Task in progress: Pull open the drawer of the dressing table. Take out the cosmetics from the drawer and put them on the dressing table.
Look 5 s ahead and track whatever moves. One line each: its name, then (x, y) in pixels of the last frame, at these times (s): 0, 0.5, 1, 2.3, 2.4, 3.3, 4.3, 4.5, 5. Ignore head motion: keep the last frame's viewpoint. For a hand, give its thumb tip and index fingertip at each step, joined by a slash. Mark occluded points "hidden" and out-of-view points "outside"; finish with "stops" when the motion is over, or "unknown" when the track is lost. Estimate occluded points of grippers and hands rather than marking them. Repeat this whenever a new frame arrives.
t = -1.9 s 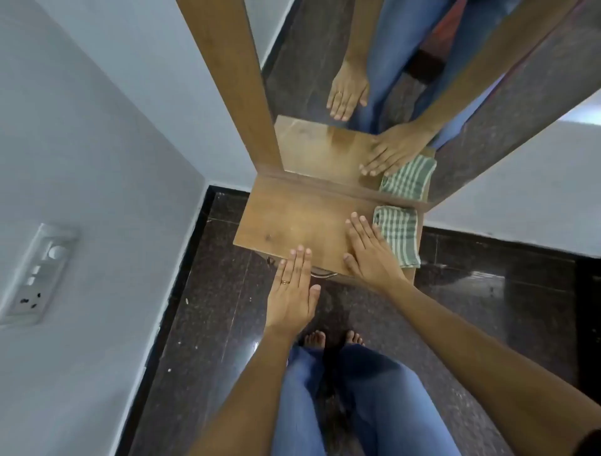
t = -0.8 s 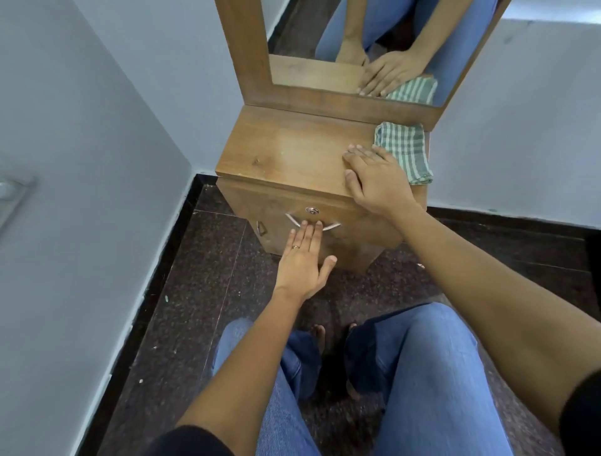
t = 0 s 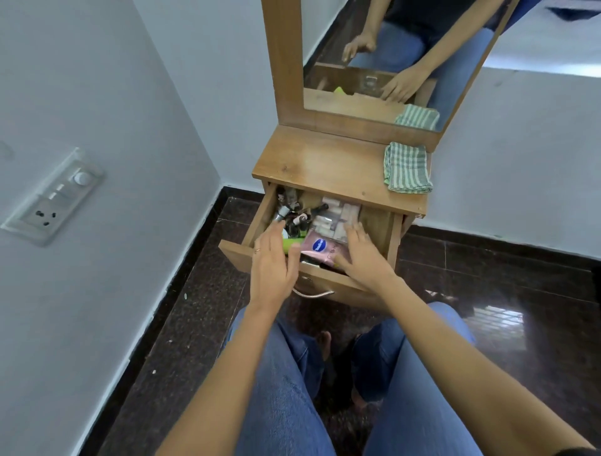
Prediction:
pink Vaseline tube: (332, 251) (324, 277) (323, 279) (289, 94) (286, 91) (281, 90) stops
clear bottle with metallic pink cap: (282, 196) (282, 196) (282, 196) (282, 196) (282, 196) (282, 196) (280, 182) (304, 127) (303, 118)
left hand: (294, 241)/(284, 225) (294, 241)/(289, 225) (291, 242)/(281, 228) (258, 232)/(244, 218) (257, 233)/(242, 219) (260, 232)/(245, 225) stops
right hand: (335, 252)/(346, 220) (328, 286)/(331, 270) (329, 295)/(331, 270) (282, 117)/(300, 104) (279, 116)/(298, 104) (284, 174)/(284, 169) (275, 184)/(280, 183) (303, 135)/(306, 127) (303, 126)/(307, 118)

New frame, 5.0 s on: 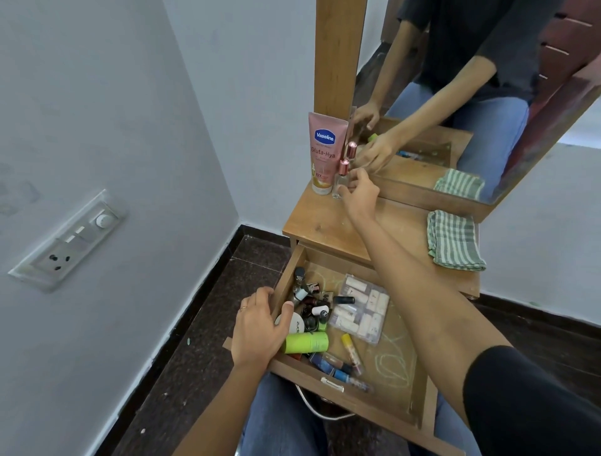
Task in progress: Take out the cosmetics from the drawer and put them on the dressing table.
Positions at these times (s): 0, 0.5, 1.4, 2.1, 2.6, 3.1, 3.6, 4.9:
beige nail polish with black cap: (339, 300) (339, 300) (342, 266) (362, 201) (359, 183) stops
small glass vial with dark cap: (300, 276) (300, 276) (300, 276) (300, 276) (300, 276) (300, 276) (301, 276) (371, 189)
right hand: (341, 187)/(346, 179) (350, 209)/(347, 203) (337, 265)/(338, 261) (363, 211)/(364, 199) (363, 197)/(367, 186) (311, 286)/(312, 273) (296, 277)/(300, 272) (368, 199)/(377, 191)

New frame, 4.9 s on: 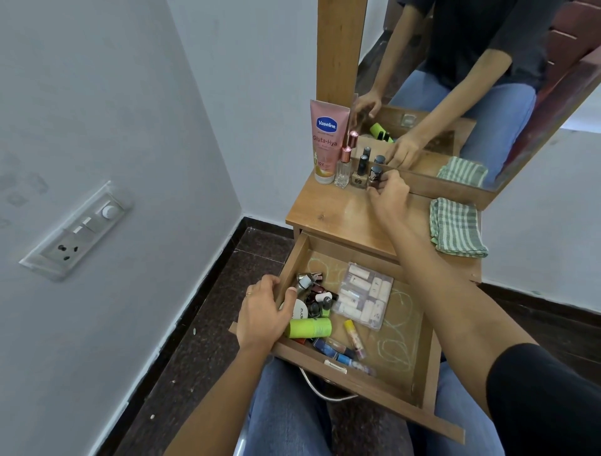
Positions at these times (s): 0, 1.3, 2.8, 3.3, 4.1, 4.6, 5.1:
small glass vial with dark cap: (315, 277) (318, 267) (323, 179) stops
right hand: (371, 188)/(380, 180) (326, 269)/(320, 259) (322, 185)/(328, 174) (306, 242)/(304, 243) (311, 282)/(311, 272) (310, 287)/(311, 286) (305, 284)/(314, 283)

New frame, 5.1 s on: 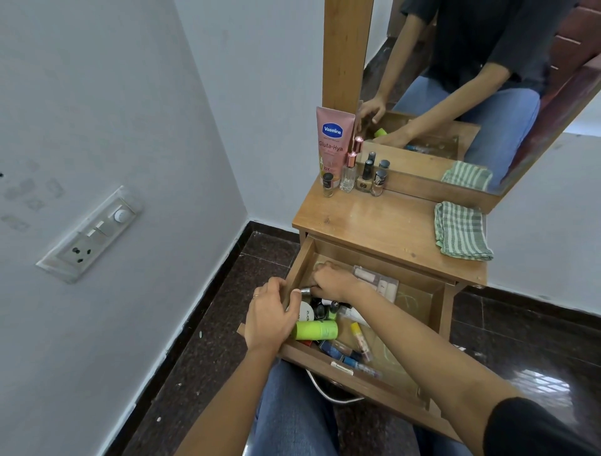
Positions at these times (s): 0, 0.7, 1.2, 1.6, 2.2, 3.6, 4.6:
small glass vial with dark cap: (308, 292) (314, 251) (344, 187) (340, 187) stops
green nail polish with black cap: (332, 312) (332, 312) (332, 312) (332, 312) (332, 312) (357, 195) (360, 185)
right hand: (311, 287)/(320, 285) (308, 255)/(309, 245) (346, 190)/(346, 176) (345, 192)/(342, 172) (329, 280)/(326, 272) (357, 188)/(362, 187) (366, 177)/(377, 170)

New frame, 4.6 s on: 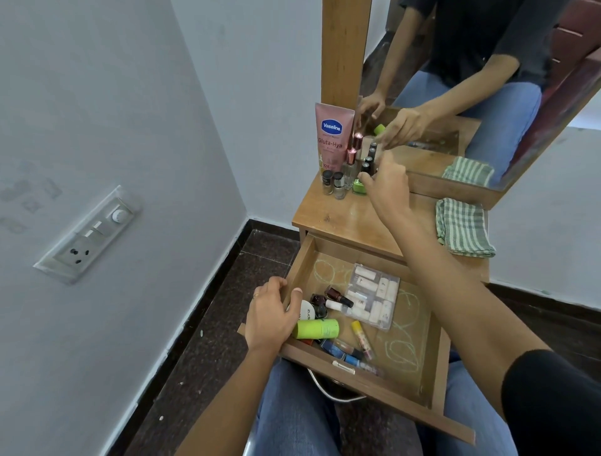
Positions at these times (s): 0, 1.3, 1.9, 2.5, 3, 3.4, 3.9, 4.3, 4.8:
dark red nail polish with black cap: (338, 297) (359, 203) (355, 190) stops
dark nail polish with white cap: (328, 303) (328, 303) (328, 303) (328, 303) (322, 297) (313, 245) (365, 194) (362, 189) (361, 188)
left hand: (296, 288)/(285, 282) (307, 300)/(291, 275) (301, 303)/(287, 278) (300, 300)/(285, 275) stops
right hand: (366, 174)/(377, 167) (363, 194)/(364, 193) (352, 199)/(360, 194) (327, 275)/(322, 272) (331, 298)/(327, 293) (317, 247)/(315, 244) (369, 193)/(370, 189) (366, 204)/(368, 192) (344, 240)/(338, 233)

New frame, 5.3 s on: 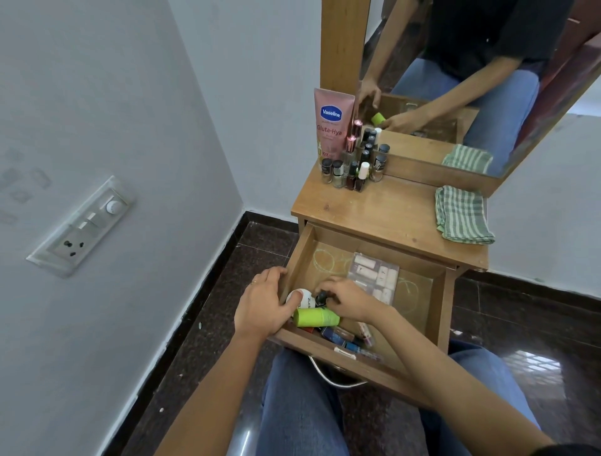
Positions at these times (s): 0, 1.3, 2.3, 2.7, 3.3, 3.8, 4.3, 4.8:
pale blue nail polish with black cap: (322, 298) (371, 180) stops
lime green cylindrical container: (317, 317) (317, 317) (316, 318) (322, 300) (379, 197) (383, 193) (390, 189) (394, 168)
right hand: (333, 300)/(315, 294) (370, 187)/(374, 178) (308, 312)/(310, 298) (326, 311)/(321, 294) (366, 208)/(378, 195) (373, 211)/(382, 187) (380, 208)/(396, 186) (387, 182)/(399, 175)

